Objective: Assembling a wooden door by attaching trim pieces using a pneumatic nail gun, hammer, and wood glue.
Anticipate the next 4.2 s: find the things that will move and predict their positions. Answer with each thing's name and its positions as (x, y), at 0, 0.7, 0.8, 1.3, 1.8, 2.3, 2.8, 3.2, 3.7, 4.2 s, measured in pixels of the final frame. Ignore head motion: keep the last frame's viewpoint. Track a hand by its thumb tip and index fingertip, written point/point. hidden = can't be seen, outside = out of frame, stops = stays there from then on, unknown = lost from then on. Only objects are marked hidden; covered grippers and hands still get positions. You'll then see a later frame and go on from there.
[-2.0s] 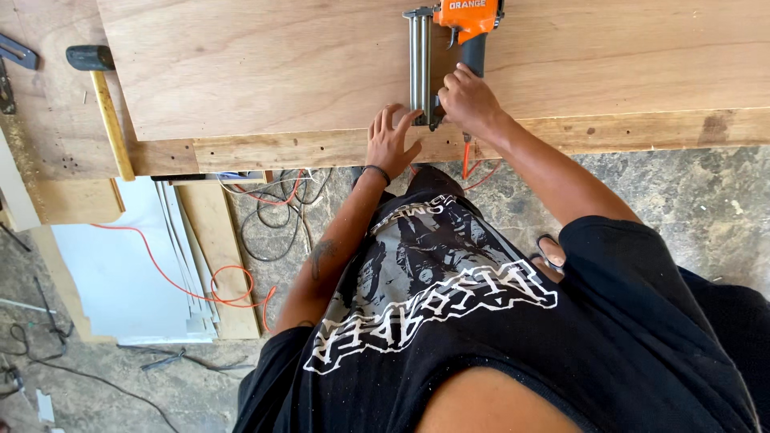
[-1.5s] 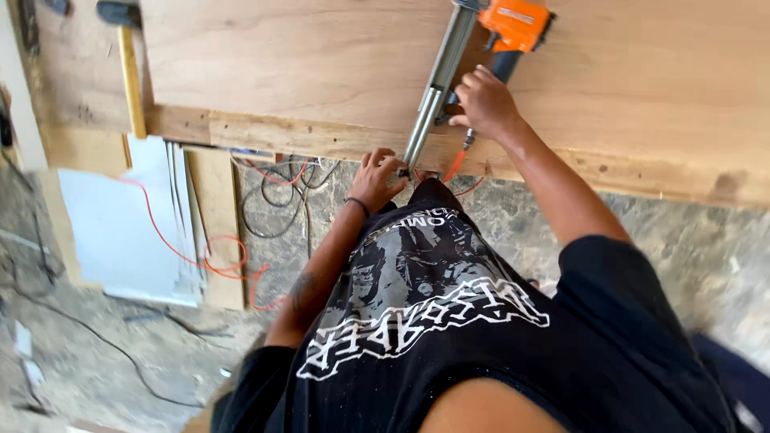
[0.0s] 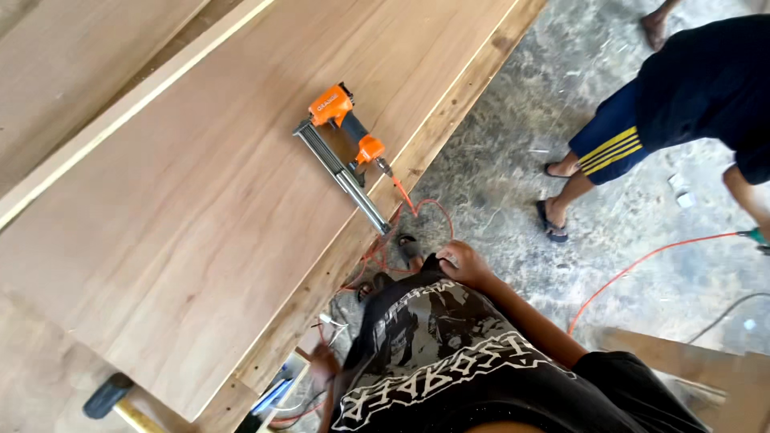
orange pneumatic nail gun: (342, 135) (342, 135) (342, 135) (342, 135) (342, 135) (342, 135) (443, 196) (437, 197) (443, 197) (443, 198)
strip of brad nails: hidden hidden hidden (236, 269) (299, 236) (446, 179) (451, 195) (440, 190) stops
left hand: (327, 342)/(314, 340) (243, 270)/(239, 275) (240, 268)/(238, 278) (247, 281)/(251, 269) (299, 234)/(306, 235) (440, 193)/(440, 195) (435, 222)/(428, 227) (418, 250)/(410, 253) (417, 256)/(409, 261) (414, 256)/(407, 261)
right hand: (439, 258)/(435, 252) (381, 292)/(377, 288) (381, 293)/(378, 290) (390, 292)/(387, 292) (379, 250)/(373, 249) (453, 178)/(440, 179) (449, 198)/(450, 196) (438, 193)/(445, 177) stops

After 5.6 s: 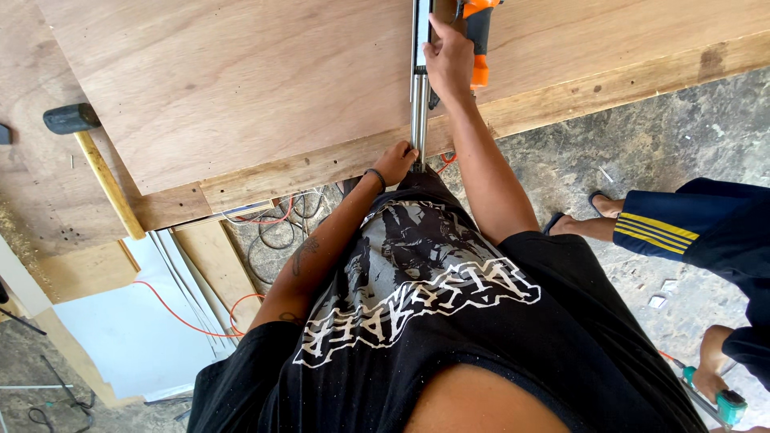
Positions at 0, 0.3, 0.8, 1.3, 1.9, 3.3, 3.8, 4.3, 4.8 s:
orange pneumatic nail gun: (460, 29) (460, 31) (464, 31) (459, 36) (463, 34) (576, 37) outside outside outside
strip of brad nails: (422, 34) (423, 35) (423, 28) (425, 24) (432, 19) hidden hidden hidden hidden
left hand: (416, 150)/(413, 157) (417, 150)/(413, 157) (417, 151)/(412, 160) (412, 145)/(414, 159) (420, 166)/(396, 131) (451, 92)/(444, 80) (388, 71)/(372, 42) (405, 62)/(389, 32) (445, 50)/(430, 19)
right hand: (423, 44)/(434, 14) (424, 44)/(434, 15) (423, 55)/(423, 18) (443, 104)/(453, 71) (445, 101)/(458, 78) (554, 70)/(560, 61) outside outside outside

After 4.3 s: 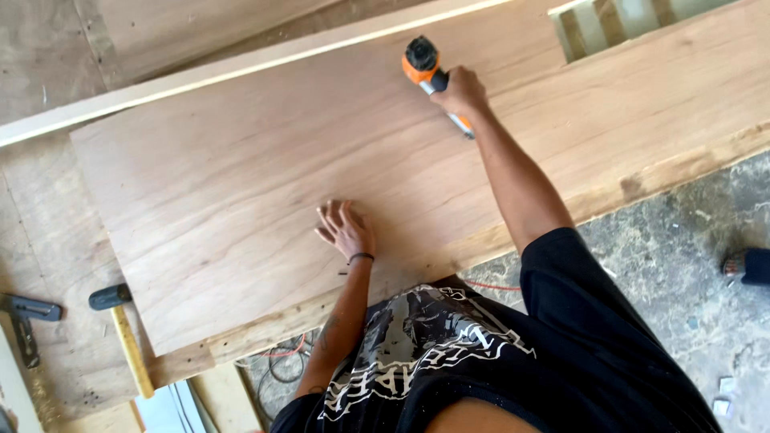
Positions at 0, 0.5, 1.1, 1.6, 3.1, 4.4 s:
orange pneumatic nail gun: (431, 75) (424, 73) (486, 58) (445, 130) (488, 186) (531, 203)
left hand: (366, 222)/(350, 204) (396, 210)/(379, 192) (396, 208)/(381, 191) (393, 211)/(379, 192) (375, 236)/(356, 217) (374, 237)/(357, 218)
right hand: (431, 99)/(442, 90) (435, 97)/(438, 88) (489, 82)/(491, 76) (454, 151)/(456, 143) (489, 203)/(491, 198) (530, 226)/(530, 219)

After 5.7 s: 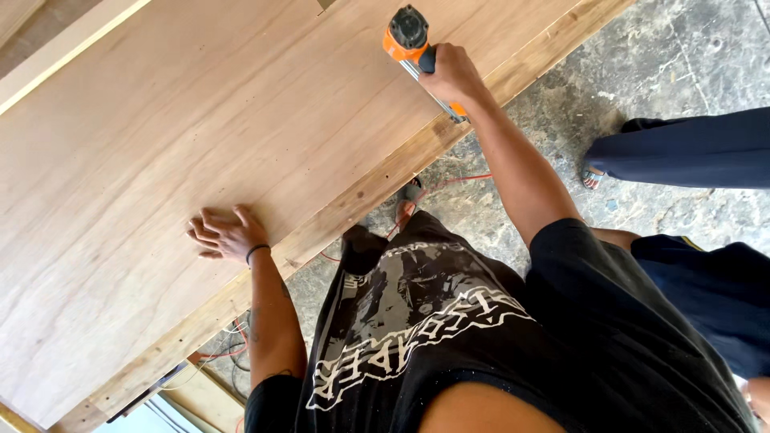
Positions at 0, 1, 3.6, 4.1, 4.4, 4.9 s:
orange pneumatic nail gun: (415, 51) outside hidden (602, 14) (435, 223) (192, 364)
orange air hose: (462, 179) (462, 179) (462, 179) (462, 179) (462, 179) (315, 338)
left hand: (235, 208)/(203, 211) (303, 129)/(278, 127) outside (461, 76)/(455, 76) (453, 216)/(436, 209) (361, 310)/(337, 307)
right hand: (424, 79)/(426, 71) outside unknown

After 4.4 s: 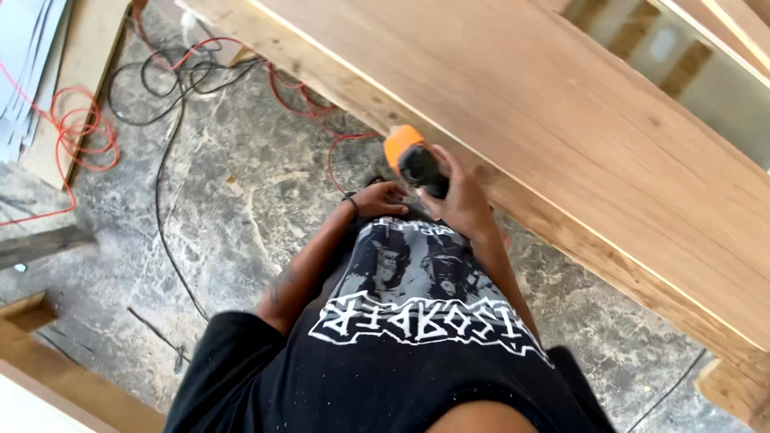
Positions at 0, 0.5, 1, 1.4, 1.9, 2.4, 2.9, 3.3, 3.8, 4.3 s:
orange pneumatic nail gun: (416, 162) outside outside outside outside outside outside outside hidden hidden
orange air hose: (334, 162) (314, 123) (281, 98) (305, 116) (330, 109) stops
long wooden trim strip: (740, 30) (740, 30) (740, 30) (740, 30) (740, 30) (740, 30) (740, 30) (740, 30) (740, 30) outside
left hand: (408, 212)/(407, 196) (289, 141)/(281, 119) (167, 102)/(178, 105) (197, 57)/(187, 71) outside outside outside outside outside outside
right hand: (419, 191)/(434, 144) outside outside outside outside outside outside outside (291, 64)/(298, 65) outside

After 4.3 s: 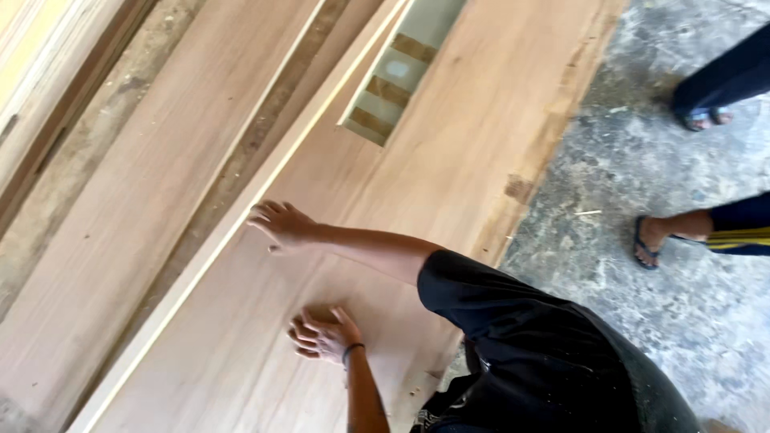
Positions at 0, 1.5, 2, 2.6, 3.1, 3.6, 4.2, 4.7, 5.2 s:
long wooden trim strip: (253, 198) (386, 276) (426, 252) (443, 222) (442, 254) (425, 197) (478, 95) (501, 60) (508, 75)
left hand: (331, 310)/(300, 311) outside outside/(333, 414) (347, 388)/(351, 392) (422, 260)/(397, 257) (416, 235)/(389, 230) (476, 92)/(460, 85) (512, 70)/(486, 59) (548, 57)/(539, 52)
right hand: (272, 249)/(250, 222) (424, 260)/(401, 247) (449, 276)/(443, 251) outside (591, 389)/(587, 394) (598, 340)/(596, 348) (634, 185)/(629, 190) outside outside

